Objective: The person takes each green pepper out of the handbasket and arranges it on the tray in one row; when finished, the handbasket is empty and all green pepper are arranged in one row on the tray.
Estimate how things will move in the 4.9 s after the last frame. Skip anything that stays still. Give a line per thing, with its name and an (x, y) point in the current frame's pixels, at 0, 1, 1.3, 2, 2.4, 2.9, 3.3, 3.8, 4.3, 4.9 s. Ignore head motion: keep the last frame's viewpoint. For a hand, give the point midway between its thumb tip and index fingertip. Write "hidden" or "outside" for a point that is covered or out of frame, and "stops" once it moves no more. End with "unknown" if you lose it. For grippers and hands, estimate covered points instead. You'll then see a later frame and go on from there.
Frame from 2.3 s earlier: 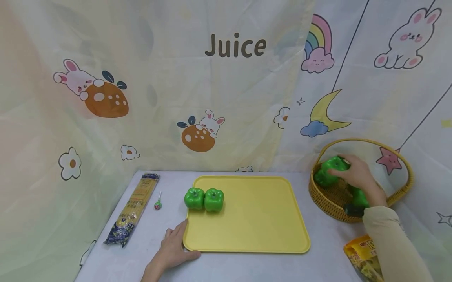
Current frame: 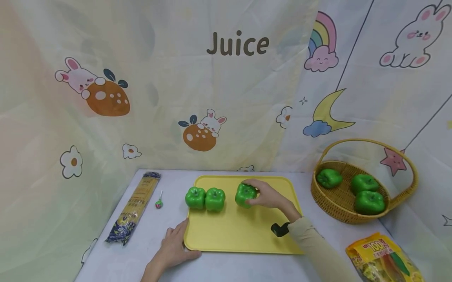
green bell pepper: (246, 195) (236, 200) stops
right hand: (244, 194) (234, 198) (234, 197) (233, 197) (233, 196) (240, 193) (255, 190) (282, 187) (316, 185) (354, 185)

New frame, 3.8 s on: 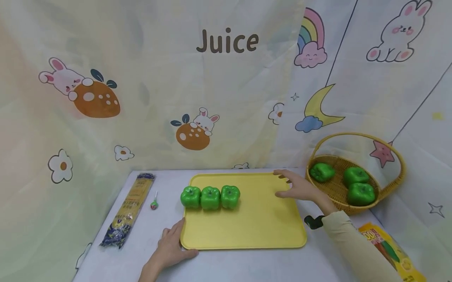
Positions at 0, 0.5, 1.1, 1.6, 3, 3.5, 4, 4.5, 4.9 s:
green bell pepper: (361, 194) (361, 194) (361, 194) (361, 194) (358, 194) (358, 194) (357, 194) (355, 193) (352, 187)
right hand: (276, 183) (309, 180) (346, 179) (359, 179) (359, 190) (365, 192) (365, 192) (358, 190) (355, 183)

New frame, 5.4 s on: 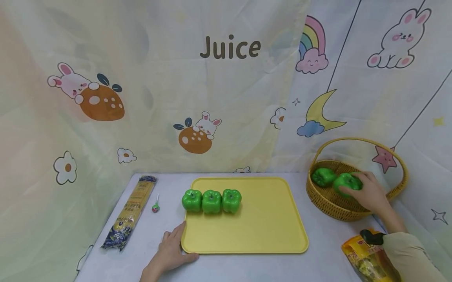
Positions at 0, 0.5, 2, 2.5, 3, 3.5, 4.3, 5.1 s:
green bell pepper: (347, 186) (332, 178) (265, 196) (257, 200) (254, 201) stops
right hand: (349, 182) (334, 176) (265, 195) (255, 200) (253, 201) (251, 200) (249, 198) (259, 192)

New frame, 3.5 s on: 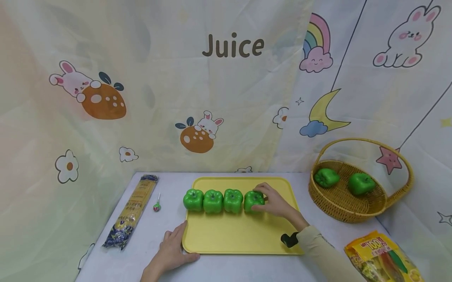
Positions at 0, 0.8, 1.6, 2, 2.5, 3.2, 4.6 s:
right hand: (253, 200) (251, 199) (261, 192) (272, 186) (296, 176) (345, 169) (371, 171)

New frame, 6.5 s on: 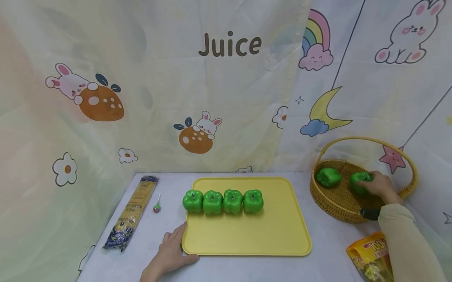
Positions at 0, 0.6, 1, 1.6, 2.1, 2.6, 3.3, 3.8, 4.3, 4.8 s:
green bell pepper: (362, 183) (363, 177) (350, 170) (316, 168) (297, 171) (286, 180) (278, 195) (277, 202) stops
right hand: (370, 178) (370, 171) (355, 165) (321, 163) (302, 166) (290, 176) (281, 193) (280, 199) (279, 199) (276, 198)

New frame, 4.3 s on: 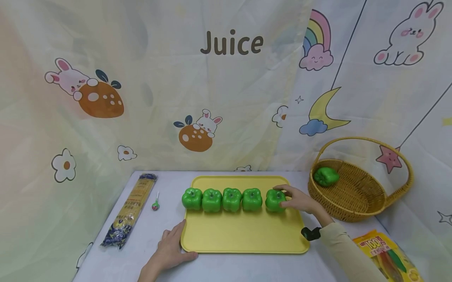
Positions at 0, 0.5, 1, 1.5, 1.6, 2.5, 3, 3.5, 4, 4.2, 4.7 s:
right hand: (278, 198) (275, 196) (274, 196) (275, 196) (275, 195) (294, 186) (316, 178) (329, 170) (331, 167) stops

